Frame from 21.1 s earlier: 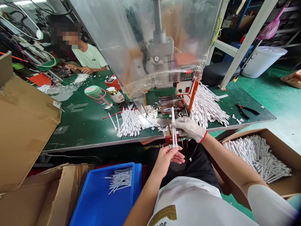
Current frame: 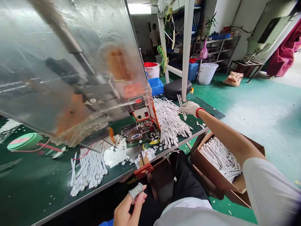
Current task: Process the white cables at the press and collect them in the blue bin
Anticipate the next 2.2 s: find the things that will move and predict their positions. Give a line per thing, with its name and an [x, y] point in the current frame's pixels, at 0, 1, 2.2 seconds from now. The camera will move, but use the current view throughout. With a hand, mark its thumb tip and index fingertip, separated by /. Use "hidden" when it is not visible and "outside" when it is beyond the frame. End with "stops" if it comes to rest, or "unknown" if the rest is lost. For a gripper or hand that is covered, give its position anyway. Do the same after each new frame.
pair of white cables: [182, 107] [147, 155] [140, 155]
right hand: [179, 109]/[183, 112] [142, 155]/[146, 157] [138, 147]/[139, 150]

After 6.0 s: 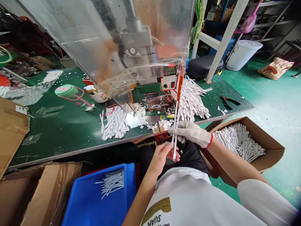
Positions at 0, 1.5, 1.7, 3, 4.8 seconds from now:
pair of white cables: [176, 132] [159, 122] [159, 121] [160, 122] hidden
left hand: [172, 143]/[177, 150] [165, 133]/[171, 141] [165, 133]/[171, 141] [162, 131]/[173, 140] [125, 143]/[124, 145]
right hand: [172, 130]/[171, 133] [156, 117]/[157, 121] [157, 116]/[156, 120] [156, 110]/[155, 112] [205, 99]/[208, 99]

